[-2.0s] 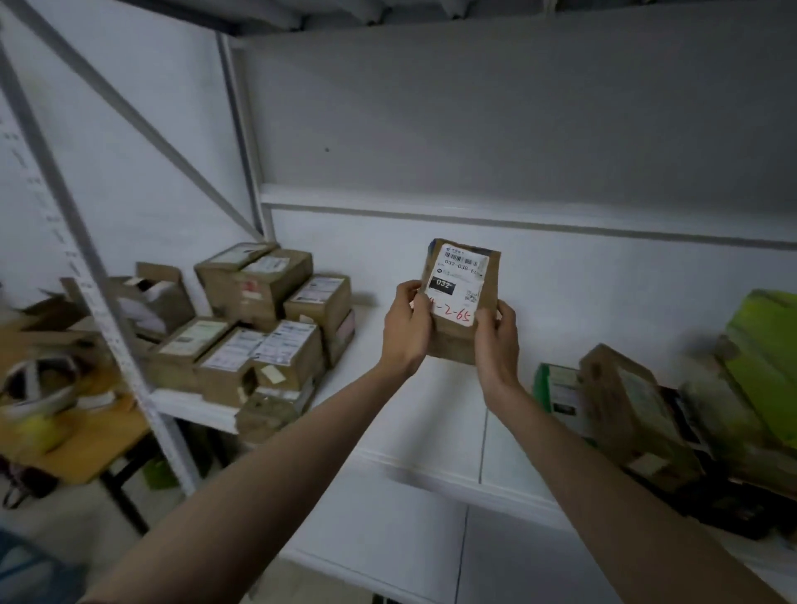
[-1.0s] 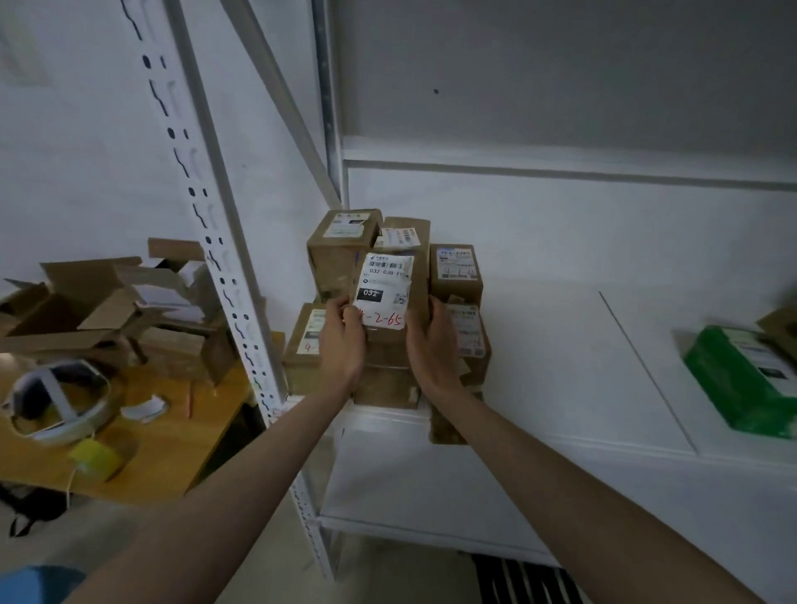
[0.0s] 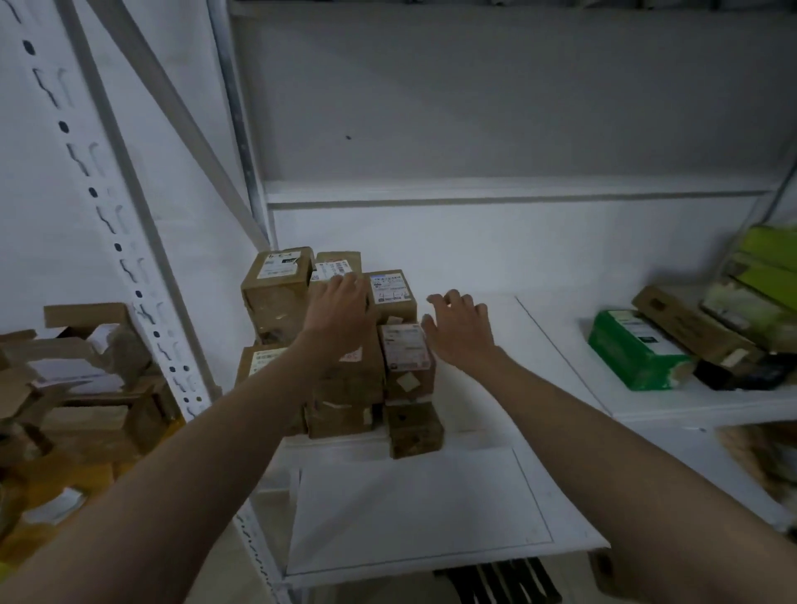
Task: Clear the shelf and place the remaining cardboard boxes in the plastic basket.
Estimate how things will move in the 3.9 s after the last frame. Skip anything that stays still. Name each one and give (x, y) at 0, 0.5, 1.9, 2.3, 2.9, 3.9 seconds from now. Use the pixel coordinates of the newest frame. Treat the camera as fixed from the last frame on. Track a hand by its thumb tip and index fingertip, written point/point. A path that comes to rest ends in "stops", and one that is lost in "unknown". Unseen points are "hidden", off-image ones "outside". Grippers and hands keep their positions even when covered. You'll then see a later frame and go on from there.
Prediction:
flat brown cardboard box with red 4-1-6 marking: (695, 326) (695, 326) (686, 322) (691, 300) (601, 282) (271, 307)
left hand: (374, 300)/(364, 285) (575, 318)/(557, 300) (715, 324)/(691, 325) (703, 317)/(691, 302) (616, 290)/(603, 286) (248, 328)/(249, 316)
right hand: (427, 313)/(433, 301) (656, 335)/(664, 314) (753, 330)/(741, 328) (733, 317)/(732, 315) (640, 290)/(631, 283) (294, 326)/(299, 312)

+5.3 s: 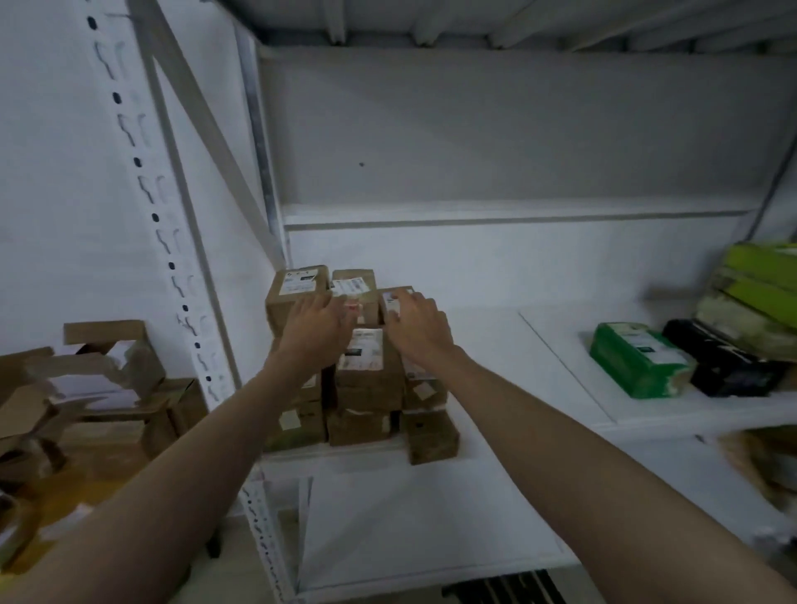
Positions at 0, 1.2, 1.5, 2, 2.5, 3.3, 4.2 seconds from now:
dark green box with white label: (640, 360) (640, 360) (640, 360) (645, 353) (646, 351) (688, 354) outside
left hand: (350, 306)/(346, 309) (688, 375)/(655, 359) (669, 356)/(637, 348) (653, 343)/(620, 350) (644, 351)/(631, 347) (674, 358)/(660, 344) outside
right hand: (391, 306)/(395, 294) (762, 392)/(757, 373) (721, 367)/(716, 352) (665, 343)/(664, 341) (659, 344)/(658, 335) (700, 366)/(714, 347) outside

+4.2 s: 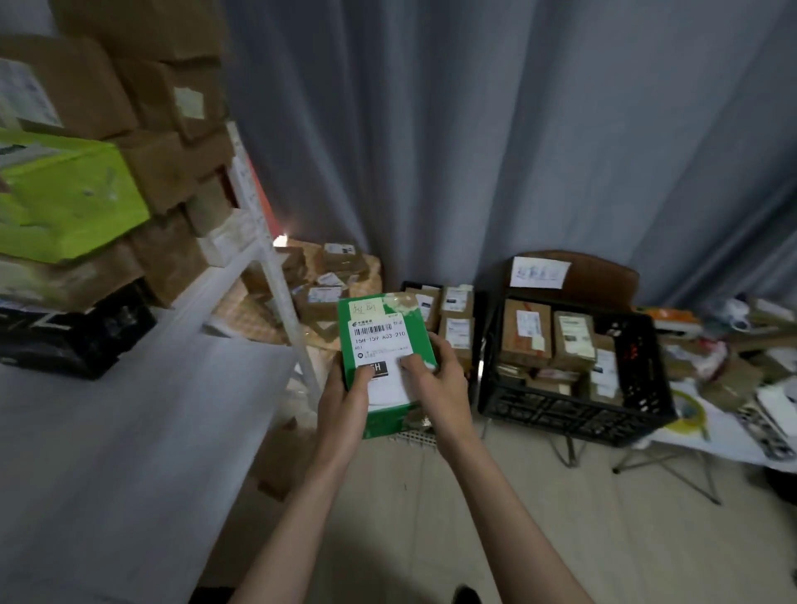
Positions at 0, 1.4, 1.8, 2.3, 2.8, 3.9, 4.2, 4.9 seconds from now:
dark green box with white label: (386, 359) (650, 290) (653, 315) (628, 325) (648, 303) hidden hidden hidden
lime green box: (65, 197) (65, 197) (65, 197) (65, 197) (65, 197) (65, 197) (65, 197) (43, 194)
left hand: (374, 362)/(367, 340) (642, 288)/(627, 294) (641, 325)/(623, 324) (614, 344)/(596, 331) (582, 242)/(563, 238) (222, 165)/(153, 158) (120, 163)/(37, 155) outside
right hand: (406, 359)/(416, 334) (660, 309)/(660, 306) (662, 332)/(659, 330) (633, 344)/(634, 340) (606, 246)/(602, 244) (270, 143)/(239, 116) (180, 149)/(152, 121) (49, 133)/(61, 137)

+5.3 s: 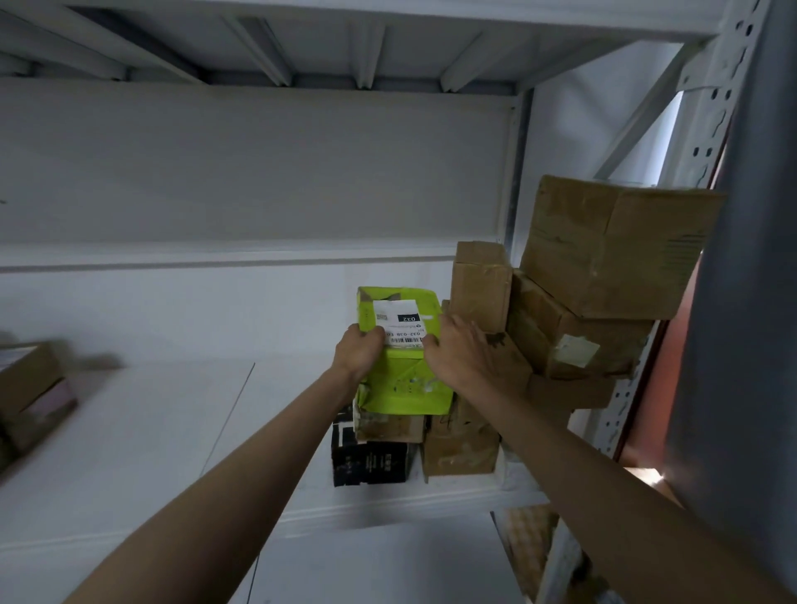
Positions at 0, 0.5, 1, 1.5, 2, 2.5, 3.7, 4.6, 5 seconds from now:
lime green box: (402, 349) (374, 298) (262, 303) (23, 365) (1, 430) (66, 401) (83, 410) stops
left hand: (379, 332)/(382, 334) (339, 307)/(340, 286) (218, 321)/(237, 301) outside outside (28, 393)/(36, 384) (60, 364)/(65, 339) (275, 402)/(280, 378) (342, 391)/(338, 386)
right hand: (430, 330)/(439, 314) (409, 299)/(419, 274) (300, 315)/(295, 283) (59, 370)/(53, 338) (20, 428)/(15, 407) (79, 395)/(78, 384) (101, 371)/(128, 349) (338, 436)/(363, 418) (401, 404)/(415, 375)

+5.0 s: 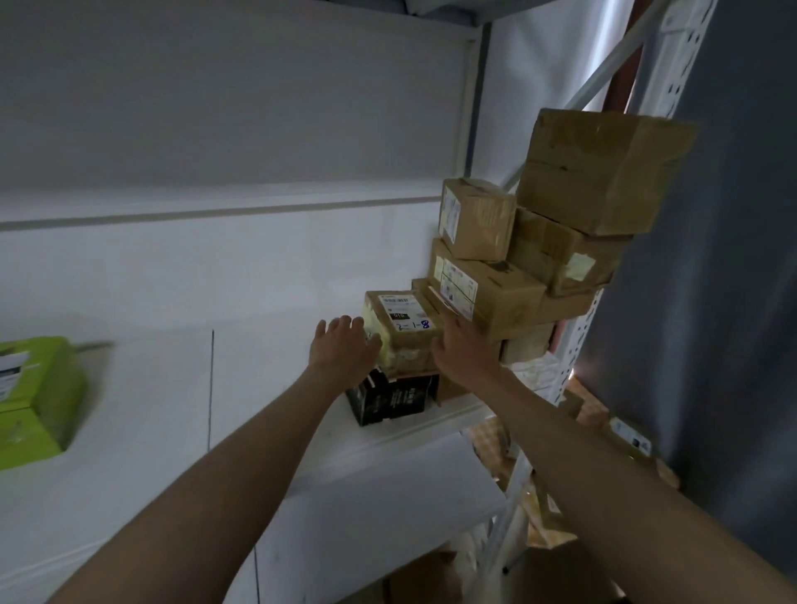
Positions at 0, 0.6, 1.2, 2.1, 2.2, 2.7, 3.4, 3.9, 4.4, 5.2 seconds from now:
taped brown cardboard box with blue 1-8 marking: (402, 330) (402, 329) (379, 295) (47, 339) (14, 340) outside outside stops
black box with white label: (390, 394) (390, 394) (390, 394) (390, 394) (390, 394) (390, 394) (390, 394) (390, 394) (390, 394) (376, 372)
left hand: (372, 333)/(357, 331) (395, 318)/(389, 335) (363, 293)/(368, 295) (8, 331)/(19, 330) outside outside outside (185, 325)/(184, 300) (320, 338)/(312, 322) (372, 374)/(360, 362)
right hand: (436, 335)/(438, 308) (430, 318)/(432, 303) (397, 278)/(407, 271) (71, 324)/(76, 316) (35, 327)/(45, 317) outside (5, 317)/(40, 296) (224, 326)/(247, 305) (364, 338)/(375, 324) (380, 365)/(395, 352)

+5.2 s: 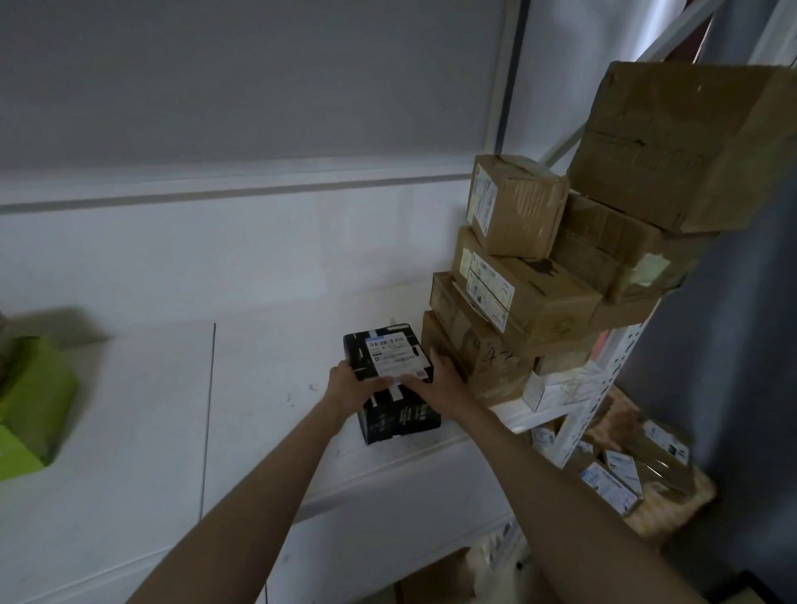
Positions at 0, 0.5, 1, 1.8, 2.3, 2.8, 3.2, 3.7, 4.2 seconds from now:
black box with white label: (391, 379) (391, 380) (242, 373) outside outside outside outside outside outside
left hand: (388, 385)/(373, 370) (385, 382)/(373, 369) (213, 394)/(196, 376) outside unknown
right hand: (396, 377)/(413, 358) (398, 386)/(418, 366) (249, 398)/(264, 360) outside outside outside outside outside outside

